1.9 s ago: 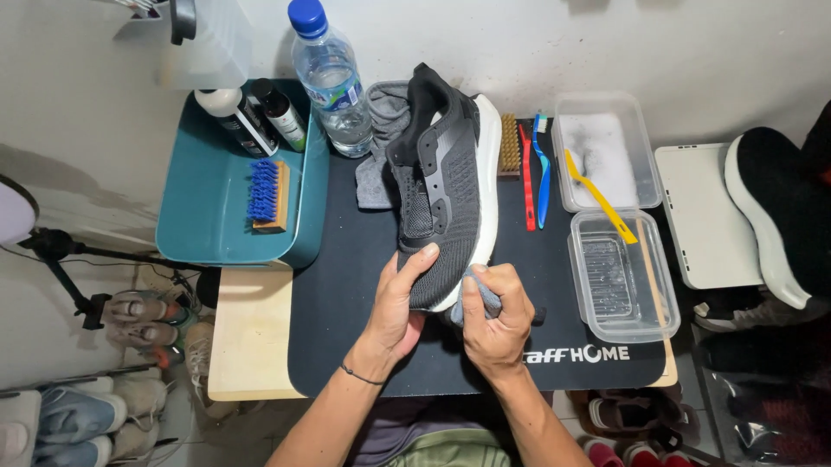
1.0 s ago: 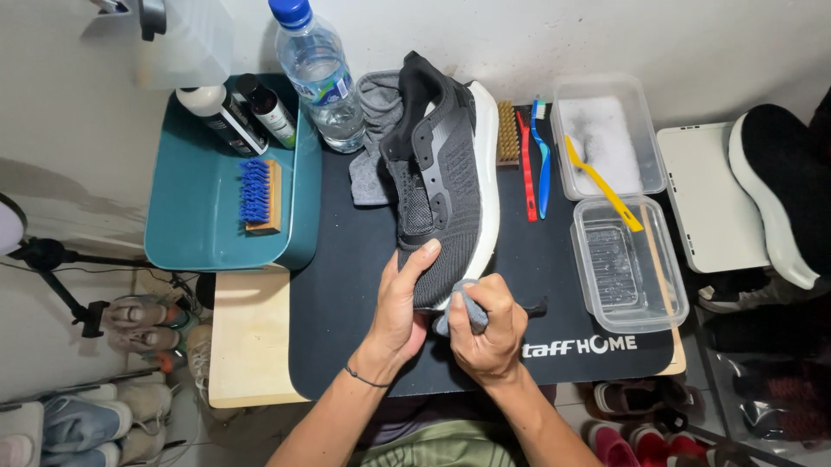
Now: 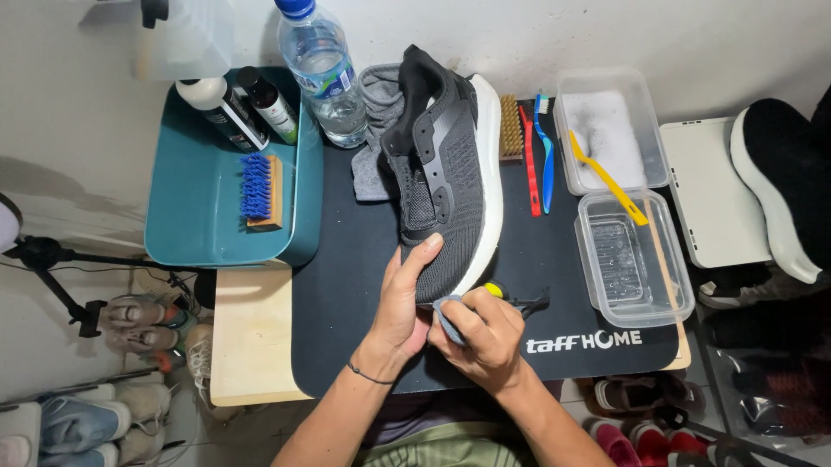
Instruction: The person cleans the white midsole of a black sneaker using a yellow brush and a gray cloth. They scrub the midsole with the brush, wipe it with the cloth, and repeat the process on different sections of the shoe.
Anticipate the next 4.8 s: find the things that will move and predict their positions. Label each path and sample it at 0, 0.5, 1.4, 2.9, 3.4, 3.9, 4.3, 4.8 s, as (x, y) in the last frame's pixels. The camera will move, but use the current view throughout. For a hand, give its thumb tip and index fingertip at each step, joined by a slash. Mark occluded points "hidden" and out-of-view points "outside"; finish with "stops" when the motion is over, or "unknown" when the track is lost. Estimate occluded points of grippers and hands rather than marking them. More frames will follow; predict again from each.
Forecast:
gray and yellow cloth: (467, 313) (479, 311) (472, 304) (511, 264) (517, 225) (514, 230) (517, 240) (522, 246)
right hand: (438, 307)/(444, 304) (461, 313)/(462, 313) (443, 313)/(480, 294) (498, 250)/(508, 236) (501, 210)/(512, 198) (500, 218)/(502, 201) (501, 229)/(503, 213) (504, 231)/(506, 214)

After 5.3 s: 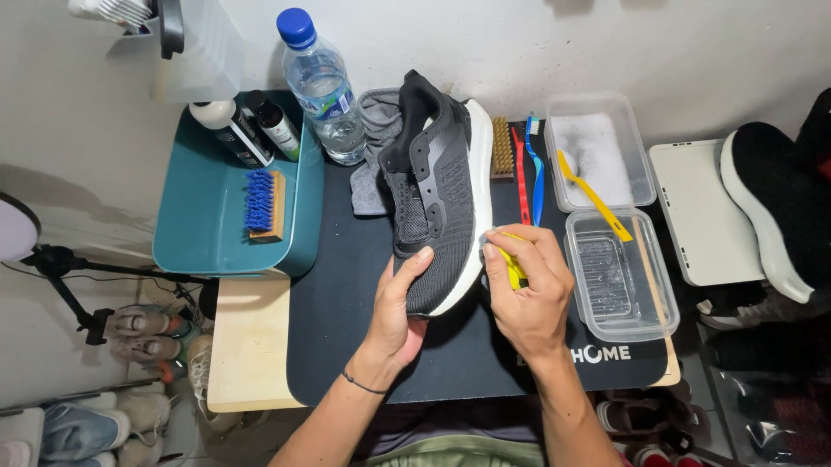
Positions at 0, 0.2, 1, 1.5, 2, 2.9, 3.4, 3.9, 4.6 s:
gray and yellow cloth: (508, 263) (509, 269) (501, 290) (495, 308) (490, 320) (504, 296) (498, 312) (491, 316) (489, 302)
right hand: (488, 246)/(488, 234) (490, 255)/(487, 244) (480, 281)/(479, 270) (464, 298)/(465, 289) (436, 327)/(436, 319) (476, 283)/(479, 277) (456, 309)/(464, 306) (425, 334)/(430, 329) (458, 295)/(478, 290)

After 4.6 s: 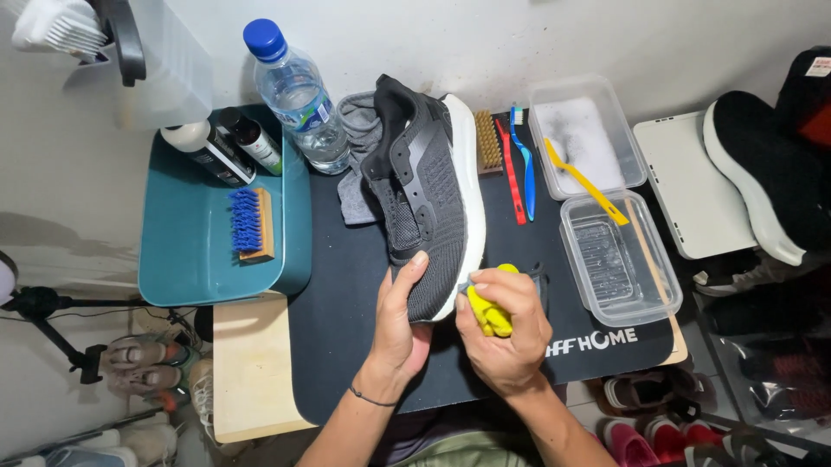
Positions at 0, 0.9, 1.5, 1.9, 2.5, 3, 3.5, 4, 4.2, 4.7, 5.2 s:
gray and yellow cloth: (493, 302) (501, 254) (500, 266) (502, 269) (511, 266) (506, 267) (503, 279) (496, 293) (495, 297) (492, 303) (489, 307)
right hand: (461, 298)/(481, 291) (486, 229)/(484, 232) (497, 247)/(491, 257) (496, 256)/(493, 261) (502, 270)/(518, 245) (489, 257)/(488, 246) (487, 272)/(499, 257) (474, 294)/(481, 278) (467, 302)/(476, 288) (449, 321)/(457, 307) (438, 330)/(440, 322)

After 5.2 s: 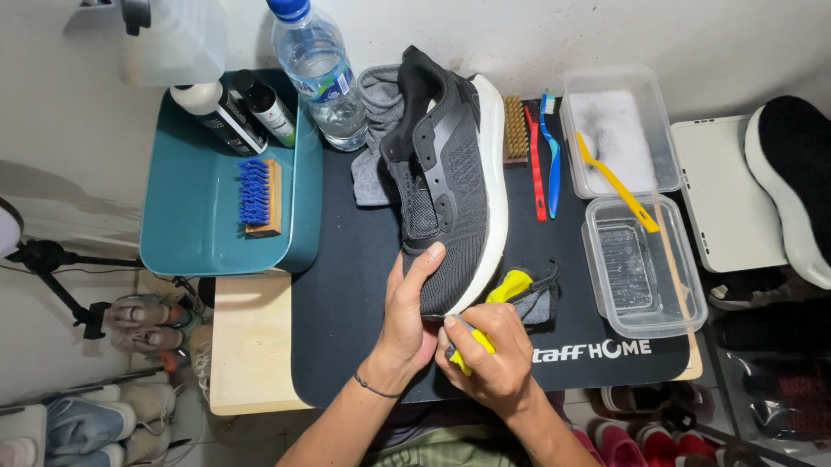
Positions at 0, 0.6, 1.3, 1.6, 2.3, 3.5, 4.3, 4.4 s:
black knit sneaker with white midsole: (447, 183) (448, 182) (447, 183) (443, 186) (424, 194) (451, 209) stops
gray and yellow cloth: (504, 311) (493, 315) (507, 289) (518, 267) (535, 225) stops
left hand: (438, 249)/(444, 231) (437, 248)/(446, 231) (438, 248)/(445, 225) (434, 247)/(441, 218) (423, 281)/(388, 223) (468, 351)/(401, 248) stops
right hand: (446, 329)/(449, 322) (433, 344)/(449, 320) (473, 293)/(472, 285) (515, 251)/(507, 248) (514, 192)/(493, 180) (493, 246)/(452, 216) (489, 250)/(457, 228) (475, 263)/(454, 241)

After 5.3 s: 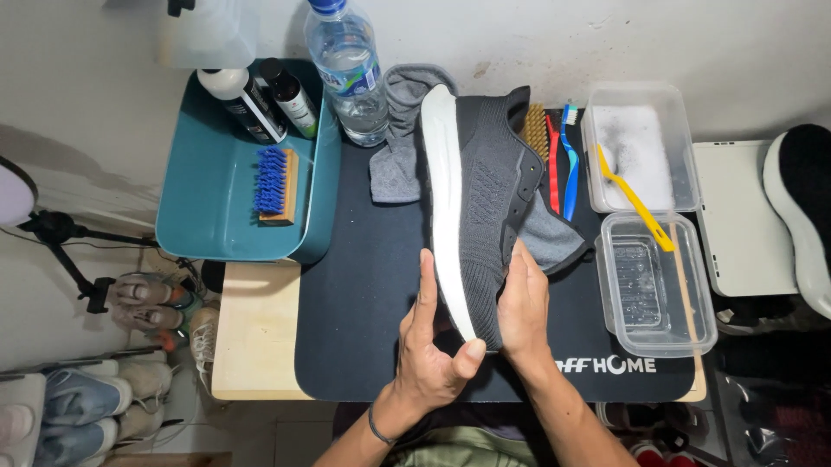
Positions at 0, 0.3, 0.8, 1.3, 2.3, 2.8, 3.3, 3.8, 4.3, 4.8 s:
black knit sneaker with white midsole: (478, 211) (475, 212) (480, 211) (480, 210) (515, 216) (581, 252) (576, 302) (439, 336) (430, 340) (438, 347)
left hand: (481, 344)/(422, 258) (476, 346)/(420, 258) (465, 336)/(430, 257) (461, 329)/(427, 254) (495, 339)/(476, 270) (546, 297)/(562, 279) (594, 279)/(590, 237) (501, 236)/(518, 210) (483, 250)/(505, 223) (499, 257)/(516, 228)
right hand: (520, 249)/(482, 243) (511, 285)/(518, 231) (490, 326)/(510, 251) (492, 322)/(509, 249) (543, 356)/(562, 250) (785, 278)/(709, 207) (662, 207)/(619, 130) (513, 256)/(482, 231) (492, 273)/(476, 238) (502, 276)/(492, 259)

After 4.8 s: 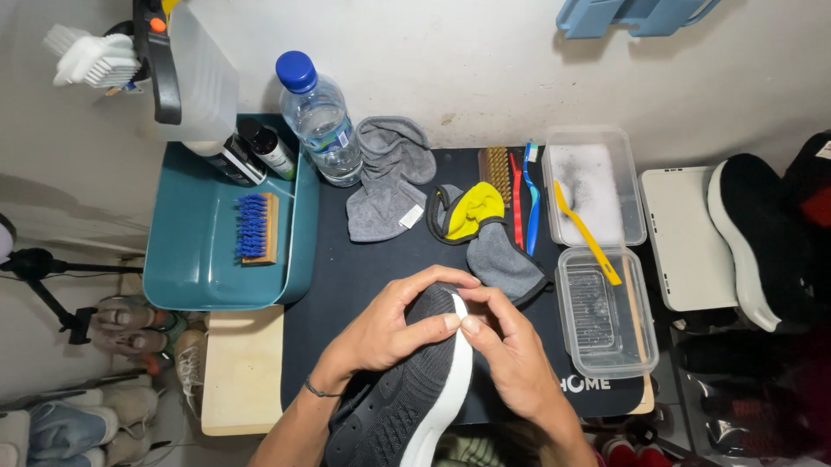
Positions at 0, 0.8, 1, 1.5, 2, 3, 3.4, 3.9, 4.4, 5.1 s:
black knit sneaker with white midsole: (410, 393) (438, 399) (443, 398) (445, 390) (446, 385) stops
yellow brush: (587, 235) (587, 235) (591, 226) (608, 215) (615, 228) (619, 242) (644, 273) (607, 316) (612, 309) (616, 311)
left hand: (459, 317)/(475, 286) (501, 325)/(498, 322) (499, 305)/(489, 322) (513, 296)/(508, 321) (503, 293)/(500, 319) (501, 294)/(500, 320) (504, 293)/(503, 319) (505, 289)/(504, 318) (498, 281)/(503, 317) (496, 278)/(504, 320)
right hand: (468, 321)/(459, 301) (596, 255)/(590, 238) (608, 242)/(602, 233) (621, 227)/(613, 215) (626, 243)/(621, 227) (634, 284)/(633, 254) (657, 315)/(656, 281) (624, 345)/(610, 324) (631, 337)/(621, 319) (634, 344)/(630, 322)

